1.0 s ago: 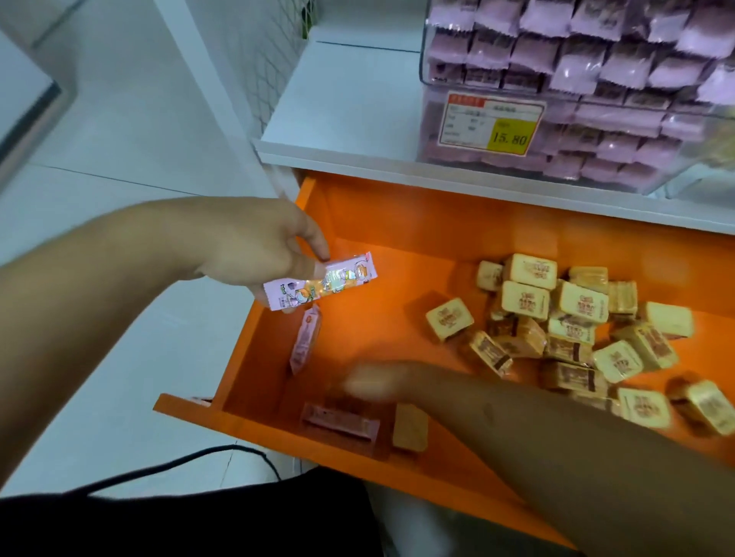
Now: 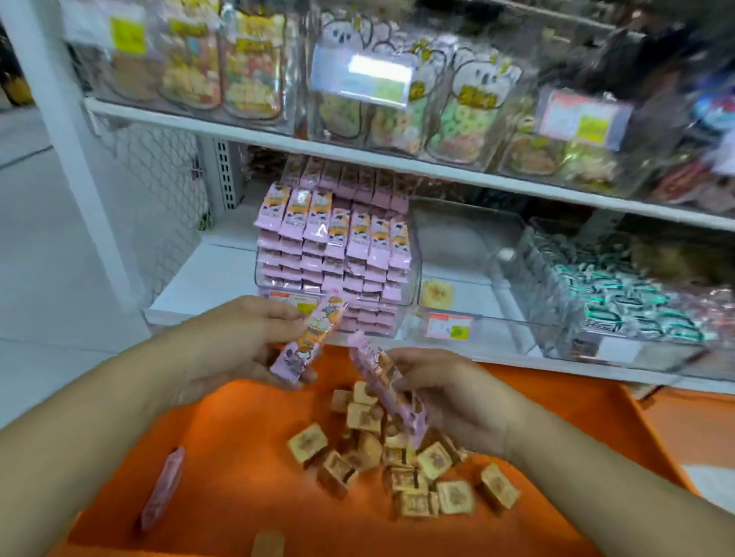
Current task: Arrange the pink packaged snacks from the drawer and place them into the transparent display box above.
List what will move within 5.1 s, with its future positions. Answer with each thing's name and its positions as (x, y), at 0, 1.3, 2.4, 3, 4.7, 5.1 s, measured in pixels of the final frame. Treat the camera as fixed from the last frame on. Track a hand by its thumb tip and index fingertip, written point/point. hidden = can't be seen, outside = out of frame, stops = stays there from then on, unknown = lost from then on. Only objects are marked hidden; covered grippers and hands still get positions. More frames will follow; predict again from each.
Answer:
pink snack packet: (310, 338) (357, 270) (341, 226) (341, 222) hidden hidden
pink snack packet: (387, 386) (386, 277) (365, 227) (365, 223) hidden hidden
pink snack packet: (162, 489) hidden hidden hidden (158, 492) (180, 504)
left hand: (333, 333)/(326, 339) (365, 297)/(358, 248) (343, 249)/(351, 198) (341, 231)/(345, 192) unknown
right hand: (395, 398)/(361, 380) (386, 307)/(404, 247) (356, 244)/(368, 203) (363, 239)/(375, 191) (170, 502)/(166, 461) (195, 483)/(191, 488)

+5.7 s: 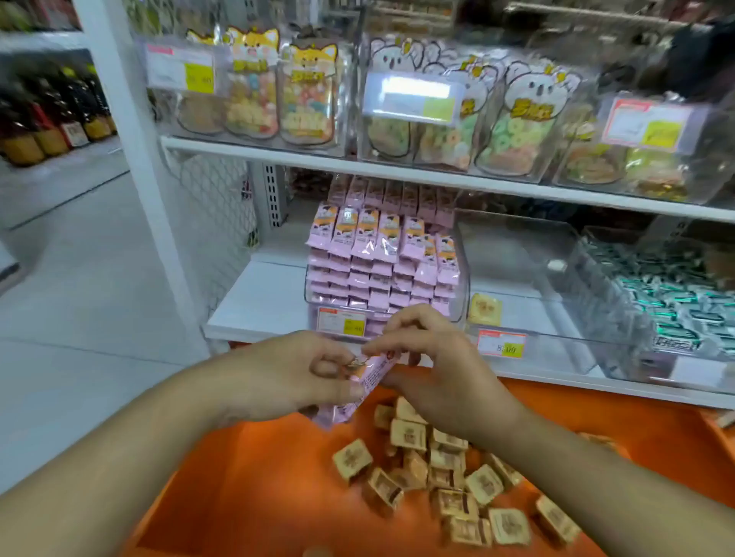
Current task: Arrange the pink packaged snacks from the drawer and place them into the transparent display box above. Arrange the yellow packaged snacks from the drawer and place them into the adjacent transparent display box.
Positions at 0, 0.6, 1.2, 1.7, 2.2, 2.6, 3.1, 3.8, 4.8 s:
pink snack packet: (356, 387) (460, 309) (440, 250) (432, 246) stops
yellow wrapped snack block: hidden hidden hidden hidden hidden (421, 466) (421, 466) (426, 468) (509, 356)
yellow wrapped snack block: hidden hidden (486, 423) (486, 423) (486, 423) (486, 423) (486, 423) (493, 428) (618, 345)
left hand: (363, 392)/(370, 378) (470, 304)/(448, 289) (415, 265)/(419, 224) (414, 268)/(416, 224) (425, 288)/(433, 244) (459, 394)/(467, 370) (421, 477)/(425, 445) (431, 474)/(429, 439) (517, 347)/(506, 346)
right hand: (388, 380)/(369, 352) (450, 346)/(464, 267) (439, 261)/(447, 226) (436, 251)/(434, 223) (465, 264)/(464, 228) (491, 383)/(487, 374) (494, 458)/(491, 416) (493, 450)/(486, 420) (602, 395)/(623, 348)

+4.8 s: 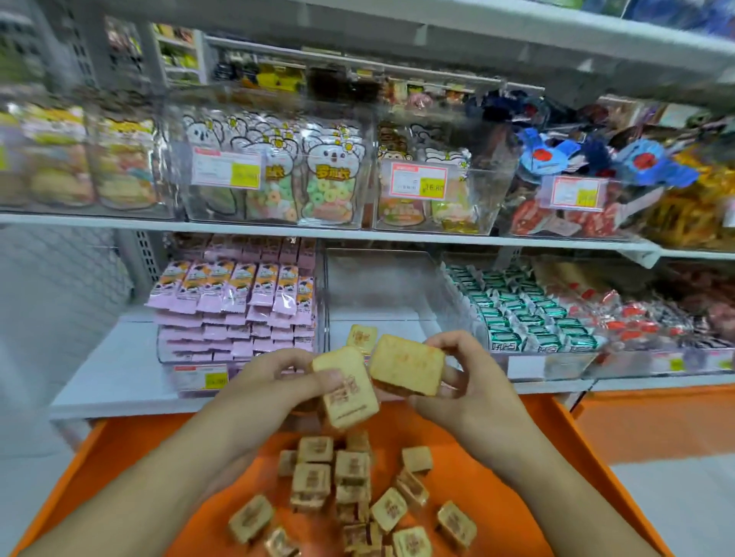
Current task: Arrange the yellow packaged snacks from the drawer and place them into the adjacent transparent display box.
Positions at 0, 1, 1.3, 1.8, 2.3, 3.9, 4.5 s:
yellow wrapped snack block: (345, 387) (342, 383) (333, 383) (325, 383) (343, 393) (341, 307) (341, 307)
yellow wrapped snack block: (407, 365) (399, 388) (397, 383) (374, 374) (388, 402) (368, 310) (363, 305)
left hand: (337, 380)/(333, 380) (367, 402)/(358, 340) (349, 380)/(347, 371) (353, 391)/(342, 372) (384, 409)/(372, 384) (341, 407)/(342, 364) (346, 402)/(341, 371)
right hand: (415, 409)/(427, 365) (386, 422)/(389, 364) (381, 409)/(406, 362) (375, 416)/(390, 366) (358, 455)/(352, 345) (364, 320)/(364, 297) (356, 313)/(357, 302)

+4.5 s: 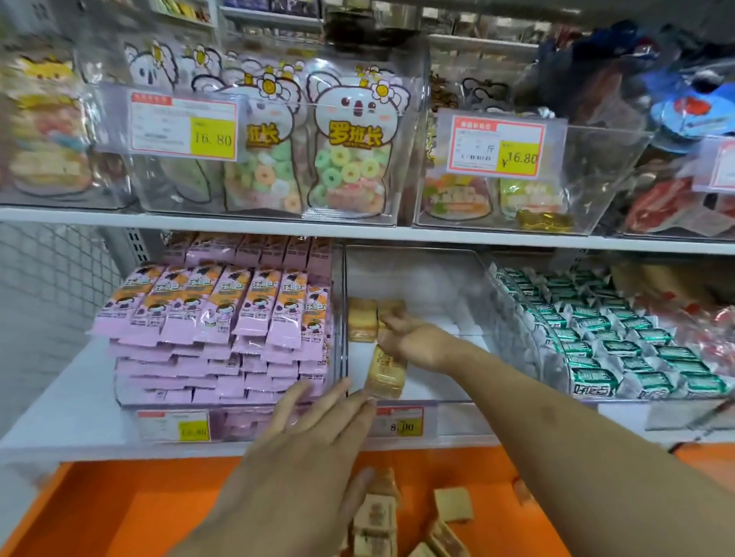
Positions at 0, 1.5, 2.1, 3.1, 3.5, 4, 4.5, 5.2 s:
yellow wrapped snack block: (387, 371) (478, 360) (431, 330) (420, 316) stops
yellow wrapped snack block: (325, 535) (325, 535) (325, 535) (325, 535) (331, 531) (337, 526) (346, 528) (406, 490)
yellow wrapped snack block: (448, 540) (448, 540) (448, 540) (448, 540) (448, 540) (441, 548) (439, 532) (463, 452)
left hand: (371, 477)/(363, 421) (495, 408)/(472, 335) (438, 351)/(422, 320) (491, 444)/(470, 392) outside/(372, 528) outside/(344, 502) outside/(349, 495) (423, 520)/(410, 454)
right hand: (383, 331)/(384, 315) (492, 404)/(487, 319) (528, 362)/(522, 315) (537, 446)/(527, 388) outside/(471, 537) outside/(427, 521) (453, 549)/(430, 505) (485, 483)/(475, 399)

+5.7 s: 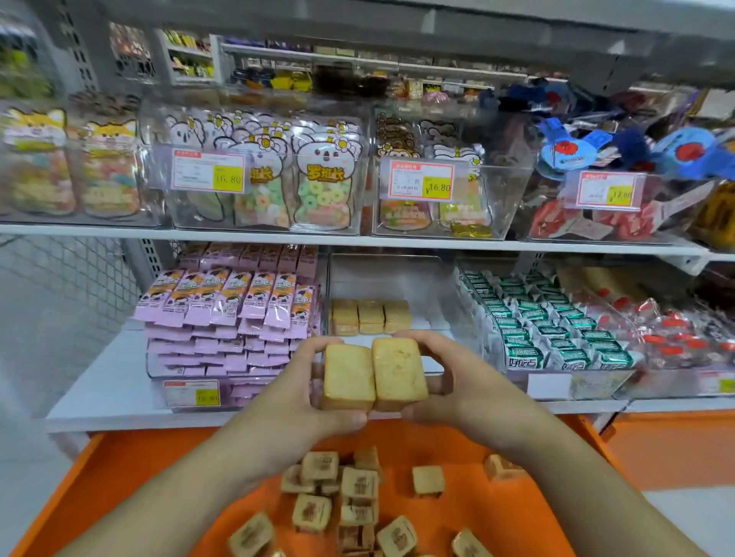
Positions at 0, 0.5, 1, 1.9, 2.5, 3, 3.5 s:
yellow wrapped snack block: (348, 377) (376, 405) (416, 353) (416, 349) (414, 332) (428, 335) (423, 306)
yellow wrapped snack block: (399, 372) (415, 385) (447, 354) (434, 352) (429, 334) (437, 333) (429, 319)
left hand: (364, 424)/(352, 346) (410, 459)/(393, 361) (452, 408)/(436, 325) (438, 376)/(417, 330) (439, 352)/(409, 310) (447, 362)/(431, 320) (441, 328)/(419, 283)
right hand: (405, 417)/(391, 339) (430, 429)/(408, 353) (449, 386)/(447, 331) (471, 350)/(479, 309) stops

